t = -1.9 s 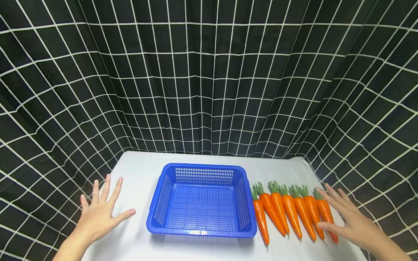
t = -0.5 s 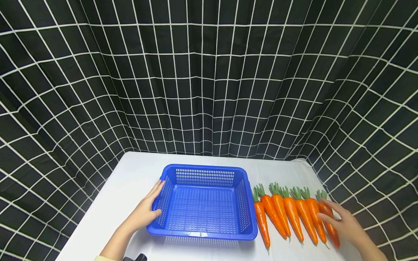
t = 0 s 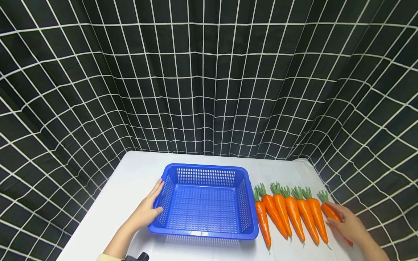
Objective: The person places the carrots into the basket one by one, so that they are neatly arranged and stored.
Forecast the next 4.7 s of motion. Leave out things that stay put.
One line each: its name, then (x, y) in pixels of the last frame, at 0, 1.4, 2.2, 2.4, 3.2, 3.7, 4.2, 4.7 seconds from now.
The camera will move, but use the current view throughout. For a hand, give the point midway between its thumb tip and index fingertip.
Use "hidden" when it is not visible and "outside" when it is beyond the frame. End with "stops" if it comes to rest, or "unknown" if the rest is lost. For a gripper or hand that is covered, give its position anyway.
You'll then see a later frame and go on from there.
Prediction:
orange carrot with green top: (334, 217) (319, 203) (299, 195) (294, 196) (272, 188) (260, 185) (249, 183) (238, 183)
right hand: (330, 212) (321, 191) (303, 181) (297, 181) (275, 174) (262, 171) (252, 171) (240, 170)

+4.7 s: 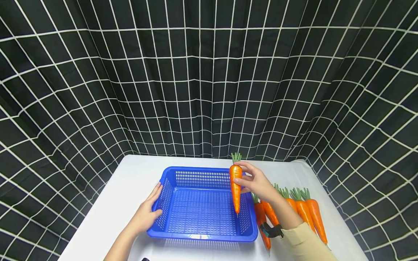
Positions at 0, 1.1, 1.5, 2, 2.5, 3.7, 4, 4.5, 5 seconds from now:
orange carrot with green top: (236, 185) (215, 186) (208, 186) (199, 187) (191, 191) (178, 203) (175, 206) (174, 210) (174, 210)
right hand: (238, 172) (216, 173) (211, 172) (202, 174) (194, 178) unknown

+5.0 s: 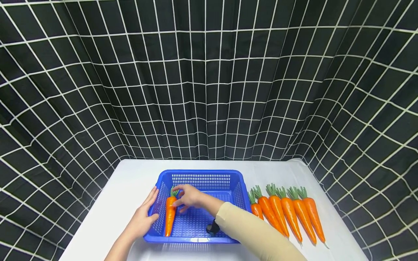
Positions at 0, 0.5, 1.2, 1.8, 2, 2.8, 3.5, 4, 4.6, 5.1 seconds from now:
right hand: (177, 198) (180, 188) (183, 181) (190, 180) (194, 179) (211, 175) (224, 174) (235, 173) (252, 172) (264, 174)

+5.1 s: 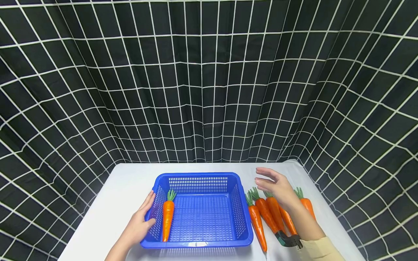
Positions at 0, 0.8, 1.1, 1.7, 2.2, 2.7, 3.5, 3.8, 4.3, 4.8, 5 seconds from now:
orange carrot with green top: (308, 207) (308, 207) (308, 207) (308, 207) (308, 207) (308, 207) (309, 216) (312, 214) (304, 201) (286, 192) (281, 190)
right hand: (261, 175) (275, 177) (281, 179) (300, 186) (313, 193) (312, 201) (310, 206) (316, 203) (309, 190) (292, 182) (287, 180)

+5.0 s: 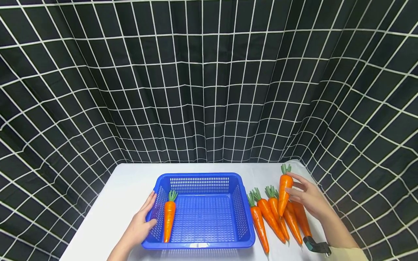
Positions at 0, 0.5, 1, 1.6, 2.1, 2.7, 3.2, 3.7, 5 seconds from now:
orange carrot with green top: (285, 192) (274, 188) (265, 186) (255, 185) (244, 188) (230, 192) (221, 194) (209, 196) (185, 212)
right hand: (289, 181) (278, 176) (270, 173) (260, 172) (248, 175) (233, 179) (223, 180) (210, 184) (187, 201)

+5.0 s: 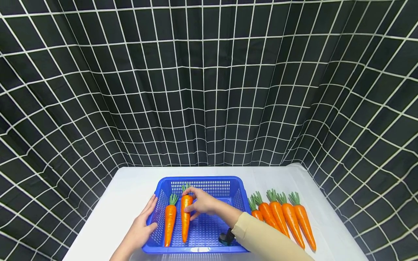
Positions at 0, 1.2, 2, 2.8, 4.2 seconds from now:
right hand: (188, 204) (186, 205) (203, 188) (234, 179) (293, 195)

